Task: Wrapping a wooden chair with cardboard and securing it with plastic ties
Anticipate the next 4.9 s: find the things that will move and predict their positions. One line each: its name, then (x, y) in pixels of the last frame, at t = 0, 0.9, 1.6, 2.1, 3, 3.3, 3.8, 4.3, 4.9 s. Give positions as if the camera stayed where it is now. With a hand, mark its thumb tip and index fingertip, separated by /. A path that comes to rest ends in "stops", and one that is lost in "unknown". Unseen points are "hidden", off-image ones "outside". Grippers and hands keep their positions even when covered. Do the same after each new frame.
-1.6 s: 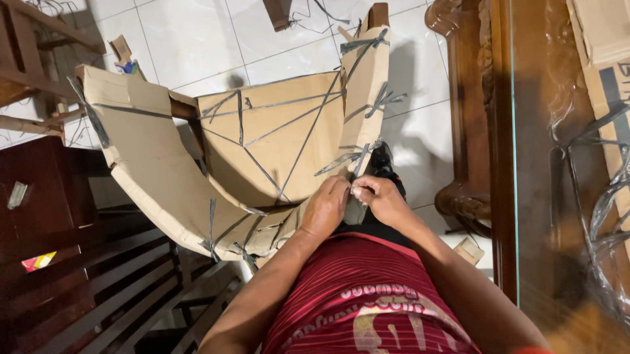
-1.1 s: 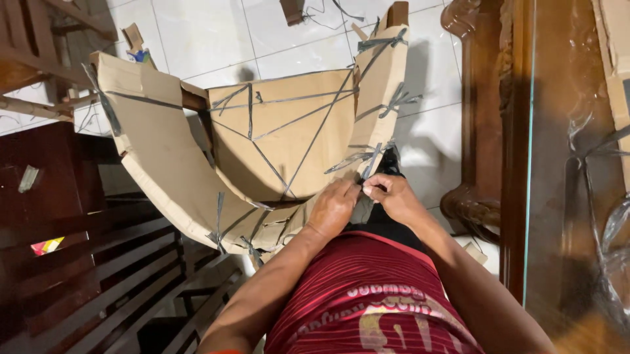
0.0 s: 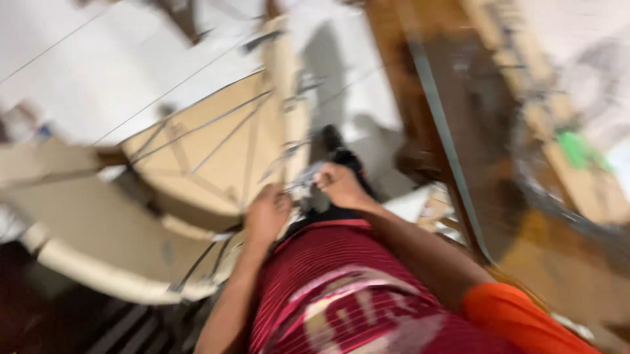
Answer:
grey plastic tie strip: hidden hidden (573, 183) outside (460, 203) (440, 214) (422, 261) (295, 312) (190, 338)
left hand: (288, 197)/(283, 190) (343, 261)/(343, 257) (400, 268)/(394, 262) (447, 255)/(448, 254) (374, 190)/(384, 186) (309, 226)/(318, 224) (303, 306)/(328, 312) (247, 328)/(267, 321) outside
right hand: (319, 175)/(318, 176) (535, 187)/(535, 182) (550, 175)/(546, 181) outside (543, 218)/(538, 215) (568, 201)/(563, 202) (534, 206)/(522, 190) (321, 295)/(314, 291) (226, 300)/(243, 301)

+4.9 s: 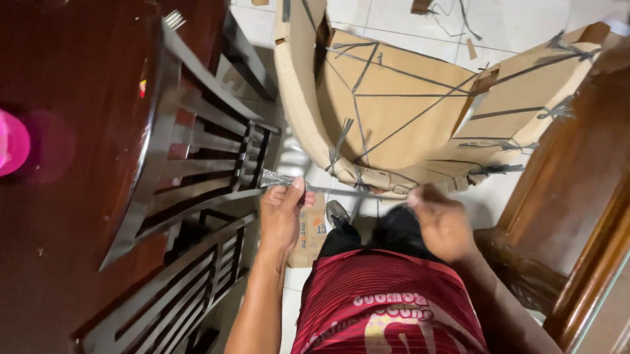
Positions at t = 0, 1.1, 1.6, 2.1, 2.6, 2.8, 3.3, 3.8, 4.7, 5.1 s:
grey plastic tie strip: (349, 193) (421, 105) (337, 137) (330, 139) (328, 126) (323, 116) (305, 117) (299, 110) (314, 132) (305, 124)
left hand: (300, 180)/(304, 189) (277, 150)/(280, 153) (302, 182)/(302, 187) (302, 149)/(307, 160) (288, 138)/(292, 134) (284, 125)/(289, 137) (308, 119)/(308, 122) (311, 117)/(306, 140) (309, 130)/(311, 135) (308, 127)/(309, 143)
right hand: (407, 192)/(406, 205) (439, 105)/(437, 111) (341, 132)/(339, 132) (327, 126)/(325, 138) (343, 130)/(348, 137) (344, 109)/(350, 119) (298, 145)/(302, 147) (300, 97)/(299, 89) (327, 127)/(329, 135) (305, 130)/(301, 103)

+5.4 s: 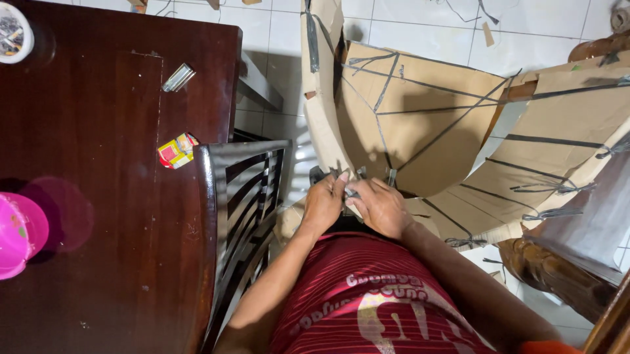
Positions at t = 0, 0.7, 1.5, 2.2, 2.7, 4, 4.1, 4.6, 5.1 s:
left hand: (345, 174)/(343, 194) (339, 203)/(341, 202) (336, 211)/(331, 220) (328, 185)/(335, 193) (340, 187)/(345, 198) (350, 186)/(351, 196) (348, 185)/(352, 194) (354, 203)/(344, 183) (350, 201)/(343, 189)
right hand: (350, 201)/(347, 185) (354, 202)/(353, 207) (364, 179)/(367, 180) (357, 189)/(352, 181) (379, 168)/(376, 167) (358, 201)/(358, 182) (354, 198)/(357, 183) (352, 186)/(358, 179) (355, 198)/(349, 190)

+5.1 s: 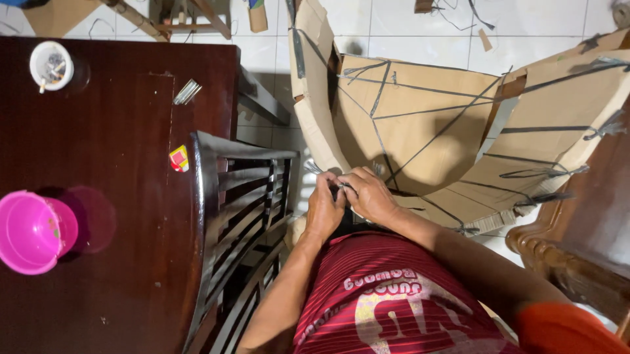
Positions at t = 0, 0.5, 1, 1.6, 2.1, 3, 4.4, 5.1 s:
grey plastic tie strip: (338, 183) (337, 180) (342, 179) (343, 184) (354, 171) stops
left hand: (341, 192)/(334, 180) (338, 189)/(338, 188) (342, 191)/(338, 193) (339, 197)/(335, 198) (328, 234)/(319, 233) (310, 300)/(310, 292) (402, 318)/(409, 302) (409, 248)/(412, 241)
right hand: (346, 188)/(340, 181) (345, 185)/(346, 186) (344, 185)/(343, 183) (352, 175)/(355, 175) (431, 169)/(429, 153) (445, 206)/(448, 214) (447, 208)/(445, 214) (501, 237)/(494, 226)

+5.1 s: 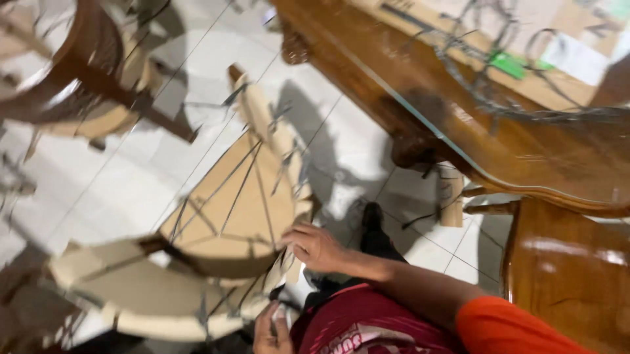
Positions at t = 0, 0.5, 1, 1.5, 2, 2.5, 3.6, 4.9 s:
bundle of grey plastic ties: (477, 93) (477, 93) (477, 93) (477, 93) (477, 93) (477, 93) (471, 109) (256, 54)
left hand: (279, 311)/(278, 303) (299, 208)/(281, 209) (296, 215)/(284, 220) (298, 215)/(287, 221) (292, 211)/(292, 226) (292, 213)/(286, 219) (302, 216)/(291, 223) unknown
right hand: (293, 242)/(279, 245) (471, 142)/(477, 127) (476, 120)/(495, 106) (480, 120)/(491, 112) (474, 121)/(507, 92) (512, 100)/(529, 89) (468, 128)/(478, 135) (259, 55)/(272, 70)

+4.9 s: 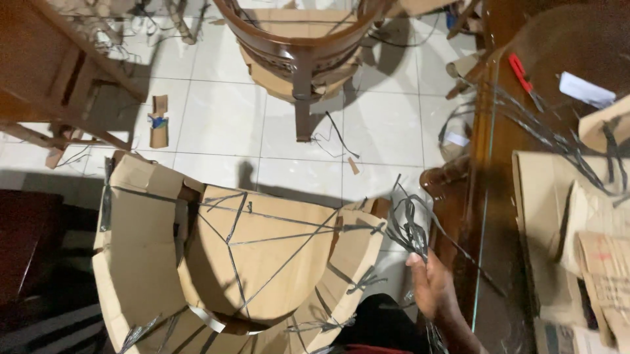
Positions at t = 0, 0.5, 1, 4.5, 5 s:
bundle of grey plastic ties: (415, 244) (355, 168) (326, 155) outside outside
right hand: (416, 253)/(408, 265) (364, 174)/(369, 188) (333, 154)/(341, 164) outside outside

